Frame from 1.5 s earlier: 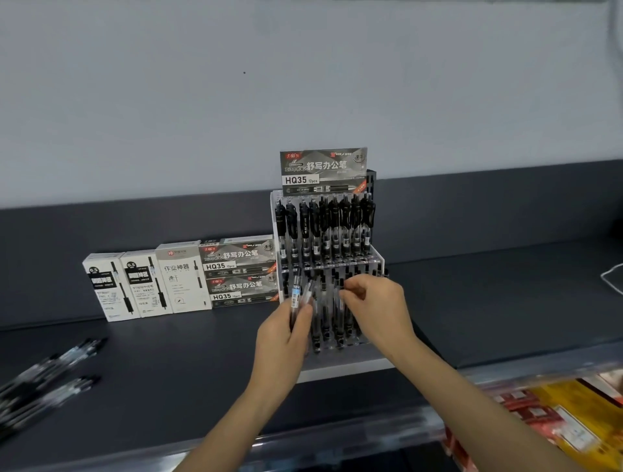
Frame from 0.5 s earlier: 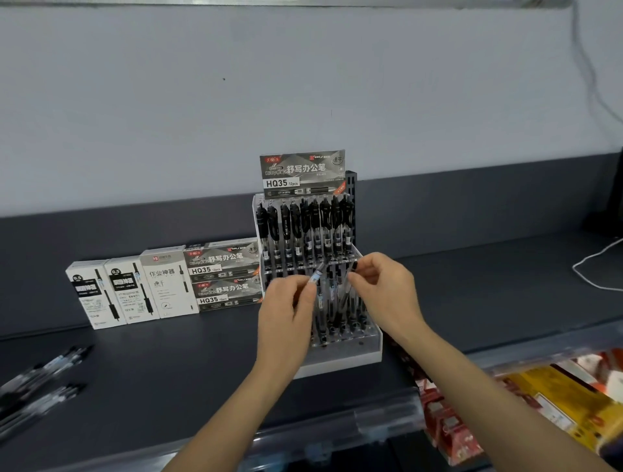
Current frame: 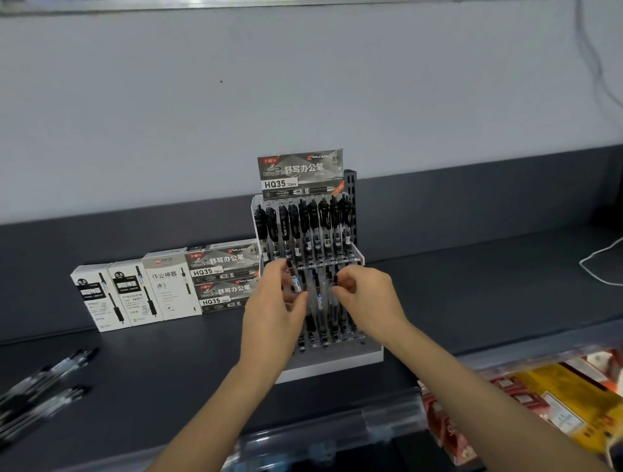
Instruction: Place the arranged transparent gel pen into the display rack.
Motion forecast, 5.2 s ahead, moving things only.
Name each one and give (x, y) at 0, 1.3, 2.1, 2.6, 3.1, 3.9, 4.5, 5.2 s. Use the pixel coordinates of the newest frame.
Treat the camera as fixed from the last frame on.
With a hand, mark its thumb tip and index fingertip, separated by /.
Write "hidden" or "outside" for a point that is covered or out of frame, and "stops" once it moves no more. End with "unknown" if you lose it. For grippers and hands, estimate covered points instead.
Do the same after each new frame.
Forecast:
transparent gel pen with blue label: (298, 287) (309, 308) (309, 308) hidden hidden hidden hidden hidden
bunch of transparent gel pens with black grips: (39, 414) (39, 414) (39, 414) (39, 414) outside outside outside outside
bunch of transparent gel pens with black grips: (27, 384) (27, 384) (27, 384) (27, 384) (27, 384) outside (9, 403) (7, 394)
left hand: (306, 288)/(291, 254) (312, 285)/(309, 279) (308, 278)/(300, 282) (261, 320)/(252, 310) (58, 386)/(51, 391) (1, 406)/outside (6, 403)/outside (11, 398)/outside
right hand: (336, 282)/(336, 280) (331, 284)/(332, 286) (329, 287)/(330, 291) (283, 332)/(284, 332) (130, 389)/(129, 377) (22, 400)/(26, 400) (32, 400)/(30, 393) (75, 374)/(66, 376)

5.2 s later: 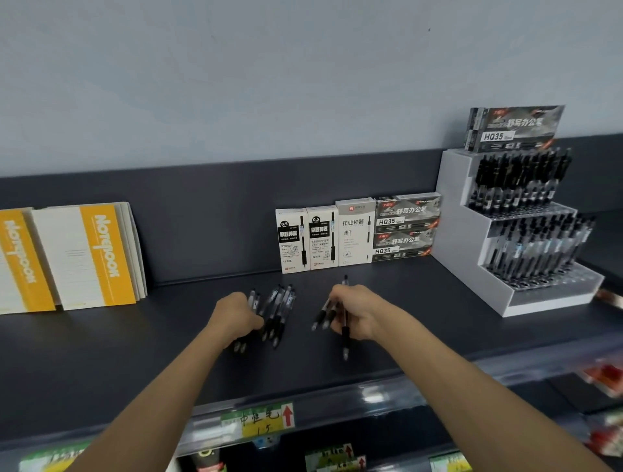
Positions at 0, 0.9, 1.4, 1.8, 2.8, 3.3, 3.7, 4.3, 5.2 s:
bunch of transparent gel pens with black grips: (338, 316) (353, 294) (481, 267) outside outside outside outside outside outside
bunch of transparent gel pens with black grips: (246, 319) (269, 279) (383, 264) (505, 233) (564, 230) (563, 232) (551, 232) (549, 242) (550, 246)
left hand: (258, 322)/(246, 318) (278, 279)/(273, 283) (405, 245)/(398, 264) (542, 218)/(533, 230) (610, 223)/(606, 217) (605, 229)/(602, 233) (595, 224)/(589, 234) (586, 227)/(582, 252) (587, 234)/(581, 257)
right hand: (329, 301)/(329, 302) (340, 281)/(341, 281) (430, 258)/(438, 262) (573, 225)/(588, 239) (581, 245)/(585, 248) (615, 218)/(615, 212) (599, 212)/(608, 211) (584, 220)/(590, 222) (609, 210)/(615, 229)

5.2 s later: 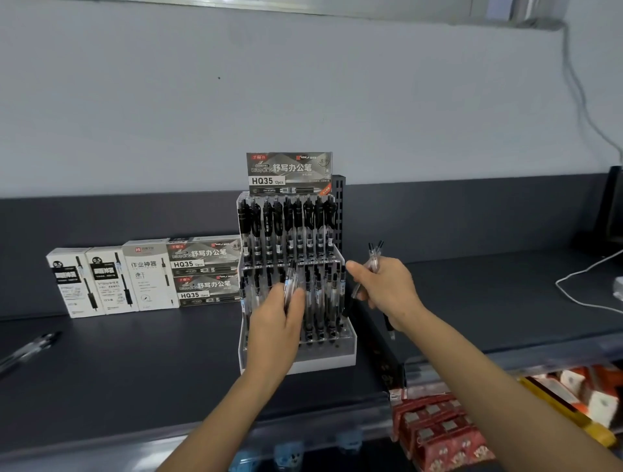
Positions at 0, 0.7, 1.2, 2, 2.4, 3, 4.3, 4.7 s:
bunch of transparent gel pens with black grips: (375, 284) (349, 303) (347, 303) (310, 305) (275, 297) (265, 301) hidden hidden
bunch of transparent gel pens with black grips: (289, 300) (296, 303) (290, 311) (233, 302) (221, 307) (236, 317) (260, 318) (271, 311)
left hand: (298, 290)/(292, 315) (307, 290)/(295, 318) (307, 299)/(288, 318) (257, 294)/(248, 302) (244, 301)/(236, 308) (249, 318)/(239, 329) (265, 333)/(261, 330) (231, 324)/(232, 309)
right hand: (351, 261)/(361, 282) (338, 308)/(358, 309) (340, 312)/(359, 309) (296, 273)/(306, 299) (275, 280)/(280, 306) (264, 291)/(271, 300) (271, 295)/(271, 304) (273, 286)/(282, 296)

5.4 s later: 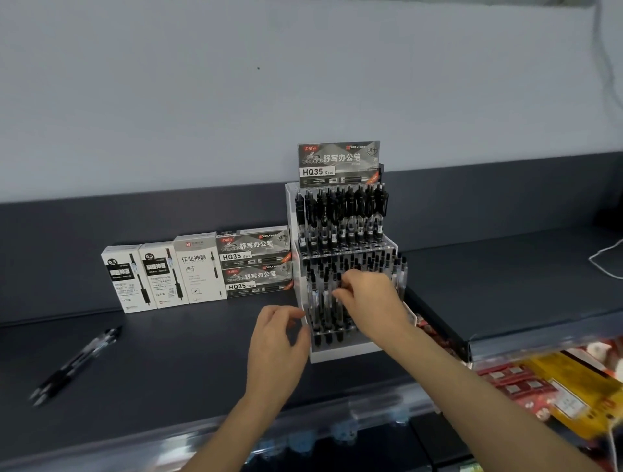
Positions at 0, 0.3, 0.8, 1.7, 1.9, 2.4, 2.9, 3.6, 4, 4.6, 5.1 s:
small bunch of transparent gel pens: (76, 365) (76, 365) (76, 365) (105, 351) (136, 343) (263, 293) (329, 291) (324, 303) (330, 309) (351, 302) (358, 295)
left hand: (304, 323)/(306, 311) (302, 326)/(303, 314) (134, 362)/(131, 351) (115, 350)/(111, 358) (147, 339)/(151, 348) (268, 287)/(277, 312) (327, 293)/(329, 315) (324, 306)/(330, 317) (329, 314)/(332, 328) (349, 308)/(355, 301) (366, 302)/(362, 293)
right hand: (334, 283)/(345, 290) (316, 315)/(326, 316) (200, 367)/(195, 365) (120, 337)/(119, 343) (148, 329)/(150, 331) (312, 280)/(311, 296) (357, 268)/(355, 267) (350, 291)/(349, 291) (357, 290)/(362, 297) (404, 262)/(405, 267) (381, 280)/(385, 285)

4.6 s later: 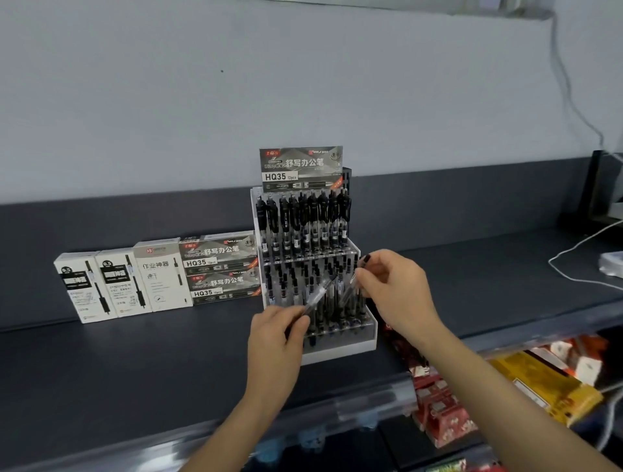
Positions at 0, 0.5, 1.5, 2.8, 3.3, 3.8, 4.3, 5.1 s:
small bunch of transparent gel pens: (307, 309) (317, 301) (320, 292) (331, 304) (329, 301) (326, 302) hidden hidden
left hand: (305, 315)/(311, 308) (322, 309)/(317, 300) (322, 290)/(317, 287) (318, 296)/(315, 299) (320, 268)/(316, 277) (310, 269)/(309, 277) (311, 273)/(307, 266) (281, 303)/(272, 310)
right hand: (359, 268)/(360, 273) (340, 286)/(343, 292) (333, 287)/(349, 298) (337, 281)/(335, 287) (340, 280)/(342, 287) (338, 284)/(342, 295) (338, 278)/(336, 280) (345, 287)/(339, 286)

